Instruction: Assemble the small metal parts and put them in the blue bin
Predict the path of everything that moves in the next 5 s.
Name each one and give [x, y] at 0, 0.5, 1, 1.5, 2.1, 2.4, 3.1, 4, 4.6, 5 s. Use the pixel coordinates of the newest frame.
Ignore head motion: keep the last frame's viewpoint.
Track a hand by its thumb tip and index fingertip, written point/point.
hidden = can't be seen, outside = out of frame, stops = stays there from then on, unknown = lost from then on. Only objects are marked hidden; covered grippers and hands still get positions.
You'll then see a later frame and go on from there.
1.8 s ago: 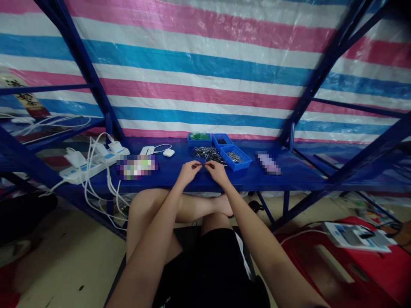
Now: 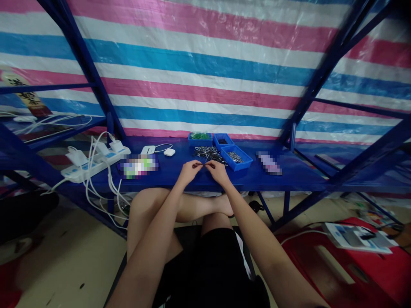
small metal part: [204, 165] [204, 164] [204, 165] [205, 165] [206, 161] [222, 137] hidden hidden hidden hidden
small metal part: hidden hidden hidden hidden hidden hidden [211, 150] [207, 162] [205, 165] [203, 165]
right hand: [208, 166]/[205, 165] [208, 165]/[204, 165] [207, 166]/[205, 166] [207, 165]/[204, 166] [208, 160]/[206, 161] [223, 137]/[223, 138] [215, 152]/[212, 153] [209, 160]/[205, 159] [209, 164]/[205, 163] [206, 167]/[203, 166]

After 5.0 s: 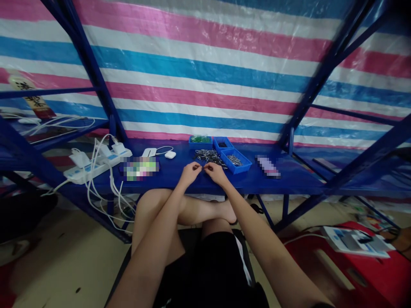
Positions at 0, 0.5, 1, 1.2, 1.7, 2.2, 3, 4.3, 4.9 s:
right hand: [206, 169]/[203, 169] [206, 169]/[204, 169] [206, 168]/[204, 168] [206, 168]/[204, 168] [206, 166]/[204, 167] [205, 169]/[203, 170] [205, 169]/[202, 168] [212, 156]/[211, 157] [215, 160]/[212, 160]

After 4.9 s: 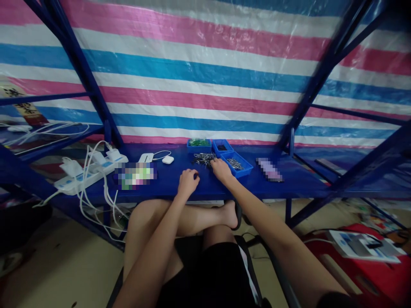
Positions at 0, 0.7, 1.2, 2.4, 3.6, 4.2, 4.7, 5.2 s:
small metal part: [210, 162] [203, 175] stops
right hand: [214, 165]/[211, 165] [206, 175]/[202, 174] stops

